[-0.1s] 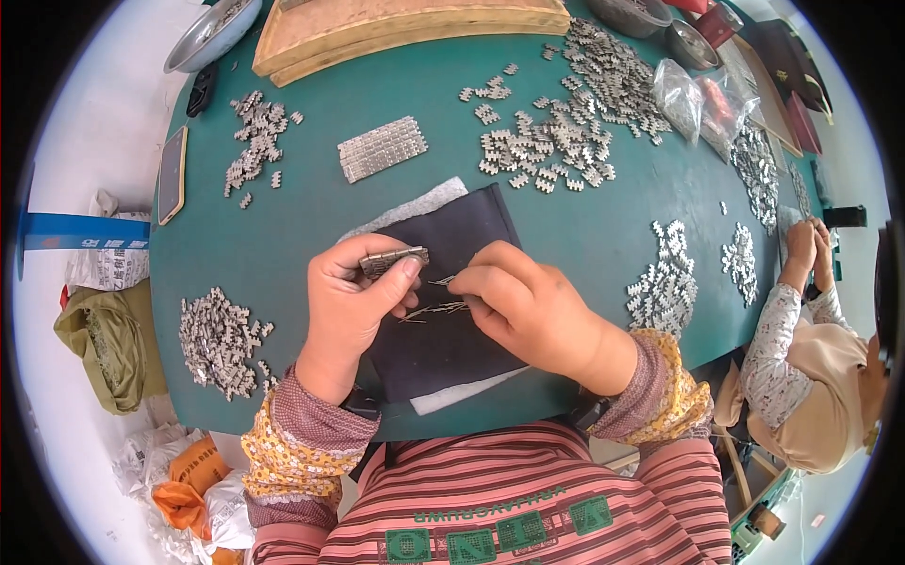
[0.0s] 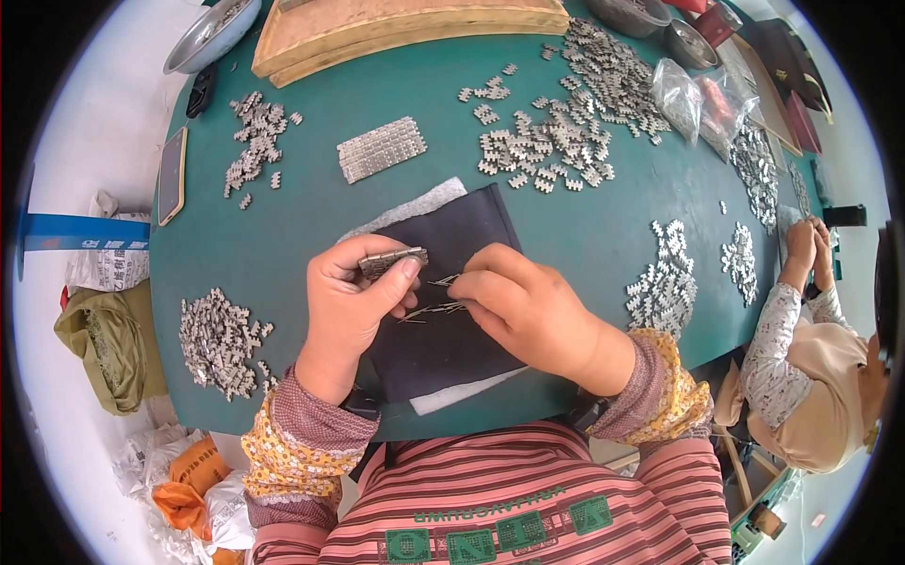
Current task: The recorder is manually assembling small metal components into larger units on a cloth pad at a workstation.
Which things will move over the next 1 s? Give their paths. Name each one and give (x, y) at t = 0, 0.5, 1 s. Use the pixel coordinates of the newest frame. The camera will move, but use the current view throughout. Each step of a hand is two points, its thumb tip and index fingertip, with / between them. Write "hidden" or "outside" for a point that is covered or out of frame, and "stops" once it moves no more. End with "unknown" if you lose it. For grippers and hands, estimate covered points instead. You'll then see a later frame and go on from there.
metal watch band segment: (393, 260) (392, 276) (434, 394)
left hand: (413, 259)/(409, 255) (415, 277)/(410, 273) (458, 400)/(458, 376)
right hand: (477, 303)/(459, 289) (482, 289)/(467, 275) (499, 374)/(488, 366)

